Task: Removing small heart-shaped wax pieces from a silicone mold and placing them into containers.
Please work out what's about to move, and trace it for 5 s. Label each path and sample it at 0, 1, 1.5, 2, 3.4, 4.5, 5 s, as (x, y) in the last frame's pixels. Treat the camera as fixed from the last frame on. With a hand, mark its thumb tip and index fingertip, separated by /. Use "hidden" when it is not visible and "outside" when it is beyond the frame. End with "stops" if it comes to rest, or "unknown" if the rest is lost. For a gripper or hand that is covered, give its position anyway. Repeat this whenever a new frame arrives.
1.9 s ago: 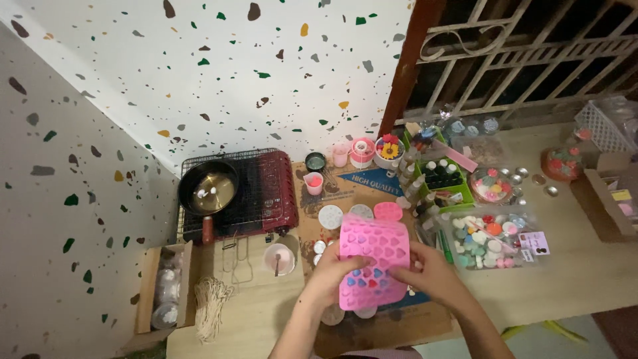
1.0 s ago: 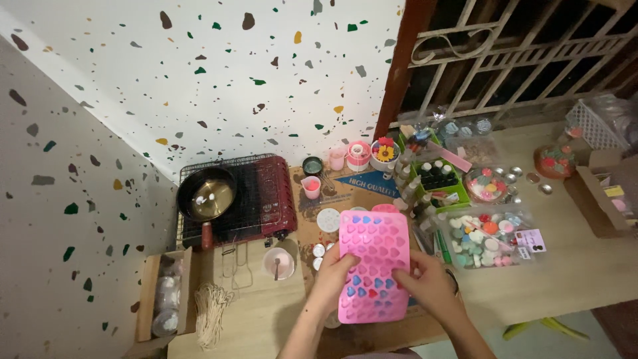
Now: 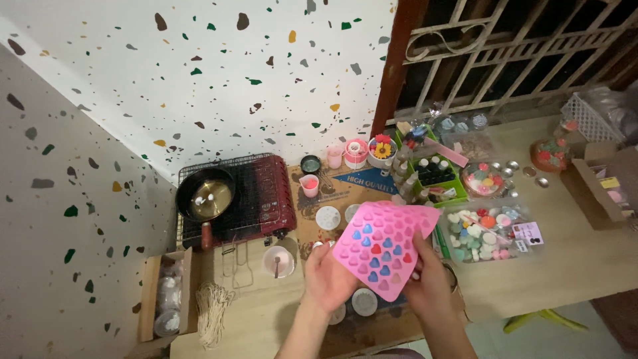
pink silicone heart mold: (383, 247) (367, 236) (357, 273) (362, 201) (363, 227) (336, 295) (331, 278)
small white wax hearts: hidden (398, 277) hidden hidden (401, 226) hidden (338, 187)
bunch of small blue and red wax hearts: (379, 253) (364, 235) (339, 280) hidden (364, 225) (334, 302) (333, 283)
left hand: (327, 246)/(360, 232) (340, 238)/(349, 226) (327, 268)/(331, 266) (343, 208)/(343, 198) (341, 234)/(353, 215) (327, 283)/(325, 281) unknown
right hand: (420, 239)/(411, 243) (416, 248)/(402, 250) (395, 270)/(396, 282) (385, 205)/(390, 208) (398, 225)/(388, 231) (381, 246)/(374, 245) (337, 176)/(330, 184)

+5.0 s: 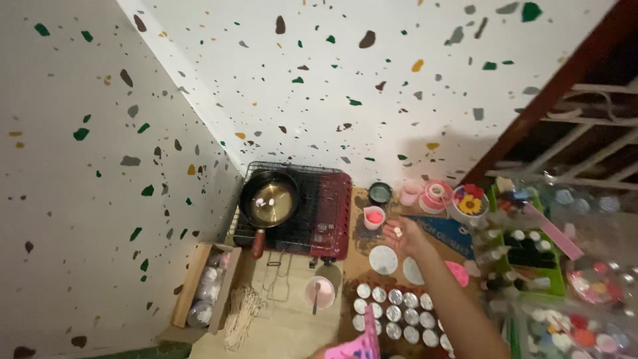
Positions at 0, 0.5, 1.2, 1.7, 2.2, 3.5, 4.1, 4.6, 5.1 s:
pink silicone heart mold: (367, 345) (365, 323) (417, 318) (418, 337) (413, 342) (398, 337) (389, 332) (386, 344) (380, 340)
small white wax hearts: (398, 231) (373, 221) stops
bunch of small blue and red wax hearts: (368, 353) (372, 331) (388, 346) outside (410, 355) outside outside outside outside
right hand: (398, 215)/(388, 220) (394, 215)/(386, 212) (430, 312)/(419, 336) (431, 337)/(420, 342) outside/(432, 342) (420, 341)/(406, 352) (447, 343)/(387, 343) (420, 357)/outside (411, 338)/outside

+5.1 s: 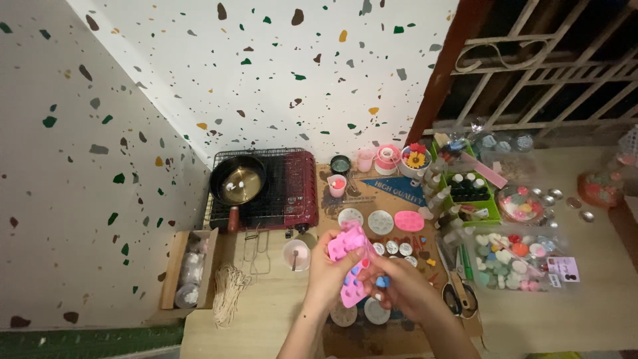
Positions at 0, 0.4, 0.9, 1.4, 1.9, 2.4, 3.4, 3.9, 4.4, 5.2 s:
pink silicone heart mold: (351, 261) (352, 262) (351, 254) (383, 242) (371, 244) (360, 245) (363, 242) (367, 245) (365, 245) (368, 252)
left hand: (360, 253)/(350, 239) (359, 253)/(352, 236) (344, 242)/(342, 228) (364, 254)/(363, 246) (370, 257)/(371, 248) (366, 253)/(369, 248) (358, 248)/(358, 228) (360, 248)/(363, 237) (350, 244)/(352, 239) (359, 258)/(362, 249)
right hand: (375, 254)/(364, 278) (376, 265)/(370, 270) (387, 269)/(372, 298) (397, 259)/(396, 262) (384, 248)/(372, 282) (382, 249)/(373, 277) (387, 253)/(371, 276) (378, 258)/(370, 279) (383, 260)/(377, 279) (383, 259)/(366, 277)

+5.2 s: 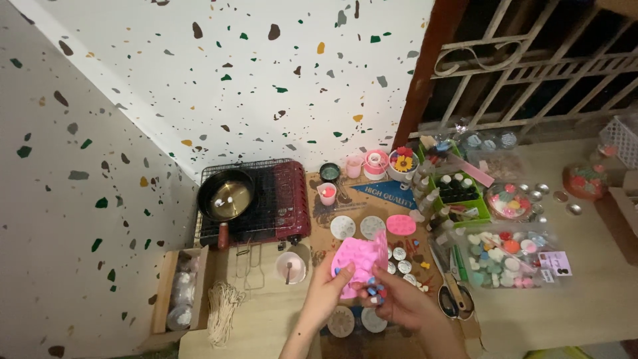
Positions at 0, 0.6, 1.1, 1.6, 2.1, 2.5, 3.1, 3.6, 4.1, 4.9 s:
pink silicone heart mold: (361, 261) (349, 263) (351, 258) (362, 257) (359, 259) (348, 258) (350, 258) (353, 255) stops
left hand: (352, 269)/(355, 259) (348, 266)/(352, 257) (349, 268)/(351, 263) (360, 272)/(363, 272) (358, 267)/(364, 266) (343, 261)/(351, 258) (349, 266)/(353, 264) (351, 264)/(353, 259) (354, 263)/(357, 263) (349, 262)/(356, 255)
right hand: (376, 268)/(360, 287) (378, 275)/(366, 282) (367, 272)/(354, 286) (371, 262)/(364, 281) (369, 268)/(366, 281) (374, 266)/(354, 278) (363, 259)/(354, 290) (360, 261)/(353, 289) (360, 261)/(355, 289) (362, 268)/(357, 279)

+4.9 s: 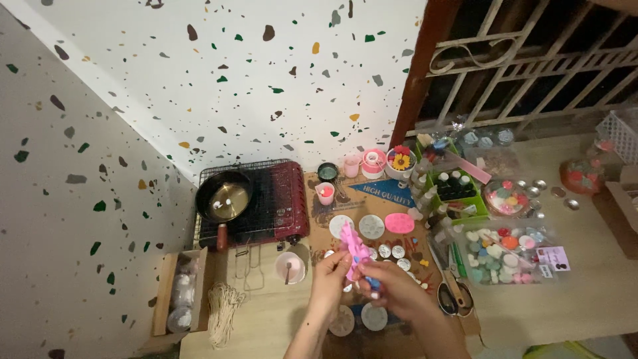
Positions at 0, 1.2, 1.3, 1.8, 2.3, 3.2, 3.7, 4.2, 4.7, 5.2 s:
pink silicone heart mold: (354, 249) (360, 246) (358, 243) (351, 242) (358, 238) (353, 241) (346, 254) (377, 283) (362, 279) (361, 275)
bunch of small blue and red wax hearts: (374, 284) (373, 282) (372, 280) (374, 278) (375, 273) (385, 304) (386, 298) (386, 292) (386, 286) (384, 281)
left hand: (348, 260)/(355, 253) (361, 262)/(361, 266) (360, 261)/(364, 259) (364, 263)/(364, 257) (366, 260)/(367, 250) (337, 241)/(347, 233) (329, 253)/(345, 239) (344, 271)/(346, 259) (355, 270)/(354, 264) (361, 273)/(359, 269)
right hand: (361, 266)/(356, 277) (368, 259)/(364, 280) (370, 258)/(361, 271) (375, 247)/(361, 268) (374, 248)/(364, 261) (381, 289)/(372, 298) (395, 246)/(373, 260) (416, 263)/(414, 270) (379, 261)/(373, 284) (379, 257)/(376, 277)

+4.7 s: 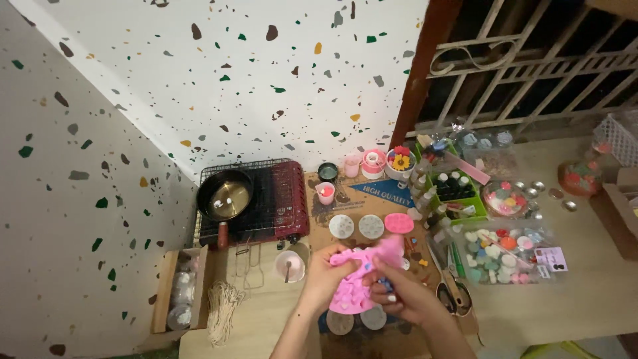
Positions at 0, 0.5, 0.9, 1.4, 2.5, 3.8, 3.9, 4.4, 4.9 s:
pink silicone heart mold: (361, 276) (360, 272) (358, 273) (359, 273) (359, 263) (371, 262) (376, 256) (406, 267) (374, 275)
left hand: (354, 267)/(353, 261) (360, 271)/(358, 266) (353, 260)/(354, 254) (354, 253)/(355, 256) (358, 263)/(364, 263) (334, 237)/(347, 235) (334, 241)/(347, 234) (366, 287)/(371, 264) (373, 285)/(372, 255)
right hand: (378, 259)/(371, 282) (378, 255)/(375, 275) (382, 264)/(375, 275) (380, 270)/(373, 279) (371, 256)/(363, 267) (420, 265)/(421, 278) (422, 264)/(424, 271) (457, 260)/(449, 274) (399, 292)/(400, 308)

